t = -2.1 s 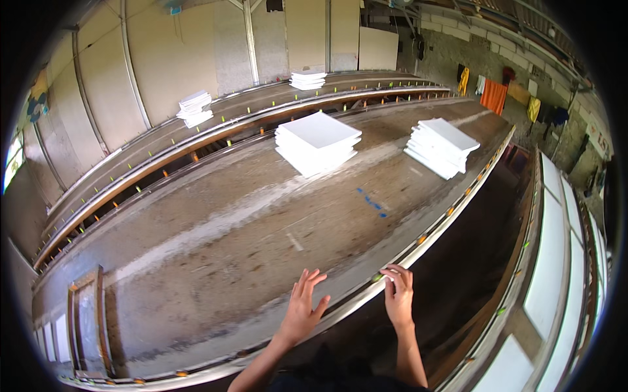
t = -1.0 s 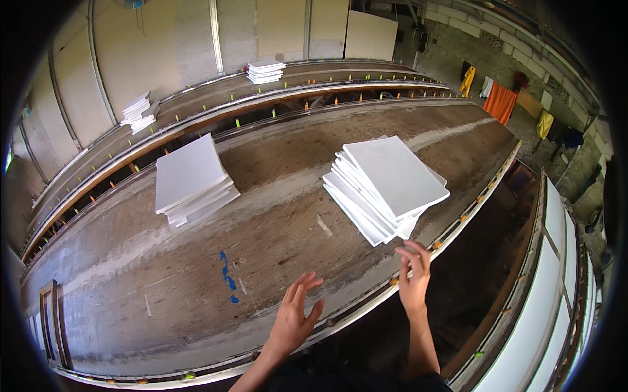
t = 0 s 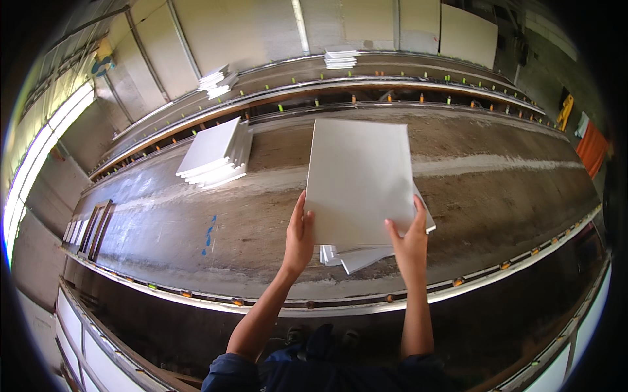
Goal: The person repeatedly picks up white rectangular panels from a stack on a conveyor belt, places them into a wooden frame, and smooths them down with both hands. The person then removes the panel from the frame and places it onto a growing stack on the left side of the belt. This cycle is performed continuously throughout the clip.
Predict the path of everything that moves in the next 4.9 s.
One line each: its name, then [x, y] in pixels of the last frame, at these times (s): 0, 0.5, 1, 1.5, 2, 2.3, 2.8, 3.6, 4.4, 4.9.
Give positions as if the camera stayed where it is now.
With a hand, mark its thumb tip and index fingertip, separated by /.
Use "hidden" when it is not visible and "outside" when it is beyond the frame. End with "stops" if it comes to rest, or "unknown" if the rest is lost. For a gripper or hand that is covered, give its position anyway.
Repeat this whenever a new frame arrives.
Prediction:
white rectangular panel: [359, 182] [221, 201] [172, 217] [145, 224] [107, 217] [106, 216] [106, 217] [85, 225] [87, 229] [91, 228]
left hand: [311, 212]/[305, 194] [193, 235]/[189, 215] [154, 238]/[152, 224] [136, 240]/[132, 225] [105, 232]/[101, 220] [102, 230]/[100, 219] [103, 229]/[101, 220] [84, 234]/[83, 225] [86, 235]/[88, 227] [89, 232]/[91, 227]
right hand: [390, 221]/[416, 198] [251, 232]/[274, 206] [189, 223]/[205, 214] [155, 228]/[165, 216] [113, 221]/[119, 210] [112, 218]/[119, 207] [112, 218]/[118, 211] [88, 227]/[94, 221] [92, 232]/[98, 226] [97, 230]/[103, 226]

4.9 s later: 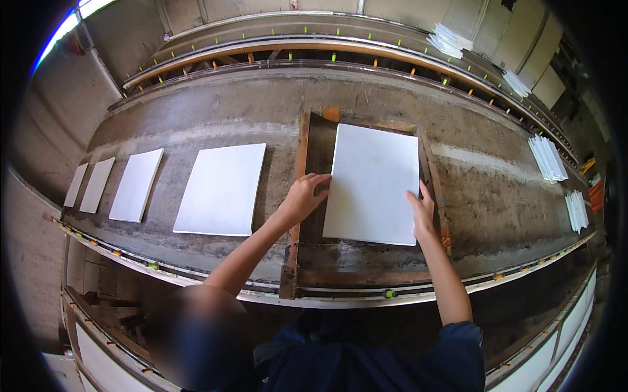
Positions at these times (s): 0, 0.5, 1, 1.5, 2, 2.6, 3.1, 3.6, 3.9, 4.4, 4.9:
white rectangular panel: [373, 184] [362, 194] [364, 190] [359, 195] stops
left hand: [328, 194]/[328, 177] [316, 196]/[316, 180] [319, 195]/[316, 182] [321, 199]/[317, 183] [319, 201]/[318, 188] [340, 216]/[319, 190] [344, 224]/[321, 191] [353, 226]/[348, 196] [354, 181]/[345, 157] [345, 177]/[319, 159] [360, 249]/[346, 207]
right hand: [406, 192]/[418, 182] [393, 198]/[403, 186] [395, 194]/[406, 182] [390, 197]/[401, 186] [388, 197]/[399, 186] [386, 197]/[400, 185] [383, 202]/[398, 191] [359, 217]/[361, 195] [354, 174]/[352, 158] [375, 166]/[386, 153] [355, 243]/[362, 210]

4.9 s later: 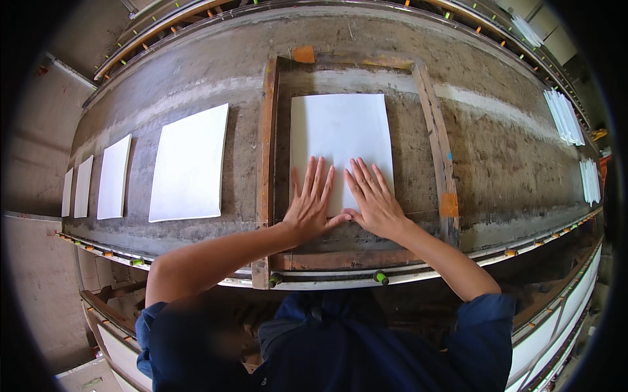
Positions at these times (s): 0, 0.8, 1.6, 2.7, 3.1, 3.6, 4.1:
wooden frame: [353, 164] [353, 164] [359, 161] [463, 148] [462, 157] [451, 162] [603, 201]
left hand: [350, 218]/[330, 167] [347, 151]/[311, 115] [274, 184]/[263, 141] [412, 161]/[420, 126] [431, 182]/[442, 153] [434, 191]/[443, 169] [508, 198]/[502, 181]
right hand: [343, 211]/[349, 170] [359, 127]/[372, 103] [437, 182]/[450, 145] [505, 168]/[517, 148] [515, 182]/[523, 162] [515, 189]/[525, 169] [531, 206]/[535, 188]

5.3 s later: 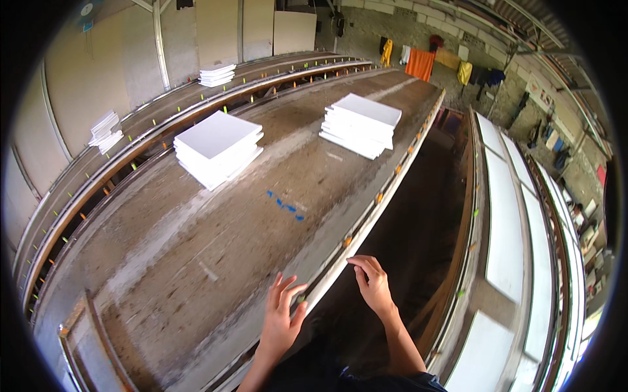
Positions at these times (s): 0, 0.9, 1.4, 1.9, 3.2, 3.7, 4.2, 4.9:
white rectangular panel: [366, 110] [366, 110] [368, 113] [357, 102] [161, 288] [118, 340] [82, 355] [83, 340]
left hand: [305, 304]/[303, 288] [375, 143]/[368, 138] [377, 136]/[359, 130] [365, 135]/[344, 127] [192, 357]/[170, 355] [141, 391]/[122, 384] outside/[87, 389] unknown
right hand: [358, 269]/[352, 262] [395, 122]/[400, 111] [392, 121]/[396, 109] [389, 114]/[385, 103] [192, 264]/[183, 251] [133, 317]/[130, 302] [94, 340]/[95, 330] [89, 333]/[94, 328]

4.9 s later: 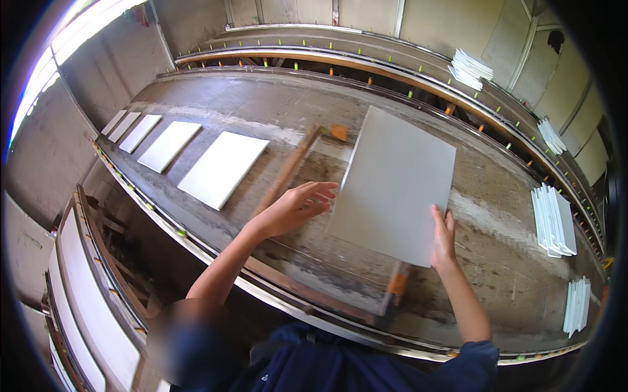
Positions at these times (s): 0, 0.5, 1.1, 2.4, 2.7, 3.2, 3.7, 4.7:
white rectangular panel: [394, 186] [346, 208] [334, 215] stops
left hand: [328, 207]/[336, 183] [293, 195]/[296, 189] [297, 201]/[296, 194] [296, 213]/[302, 199] [304, 221]/[313, 201] [327, 233]/[327, 202] [350, 182]/[339, 156] [322, 258]/[332, 216]
right hand: [434, 207]/[432, 205] [377, 220]/[395, 217] [368, 228]/[386, 226] [362, 229]/[380, 225] [359, 229]/[375, 215] [331, 237]/[341, 214] [355, 181]/[362, 166] [323, 255]/[342, 226]

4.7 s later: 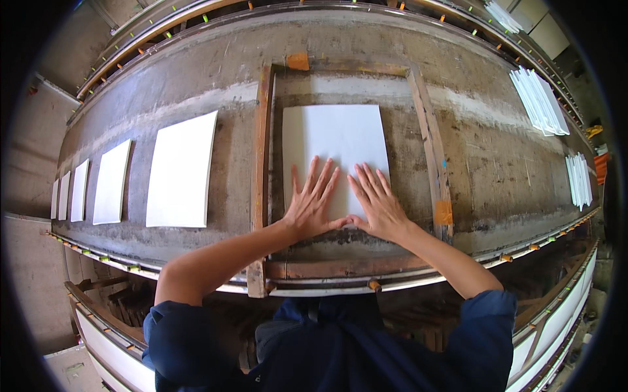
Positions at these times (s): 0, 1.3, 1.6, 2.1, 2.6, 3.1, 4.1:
wooden frame: [348, 167] [346, 165] [392, 130] [451, 154] [454, 170] [470, 173] [487, 156]
left hand: [349, 220]/[337, 168] [262, 186]/[244, 144] [308, 144]/[288, 92] [399, 173]/[389, 134] [399, 185]/[389, 151] [422, 186]/[418, 153] [530, 200]/[533, 184]
right hand: [348, 216]/[354, 174] [427, 165]/[445, 147] [461, 136]/[475, 121] [494, 165]/[504, 152] [497, 174]/[505, 162] [508, 178]/[516, 165] [543, 220]/[544, 207]

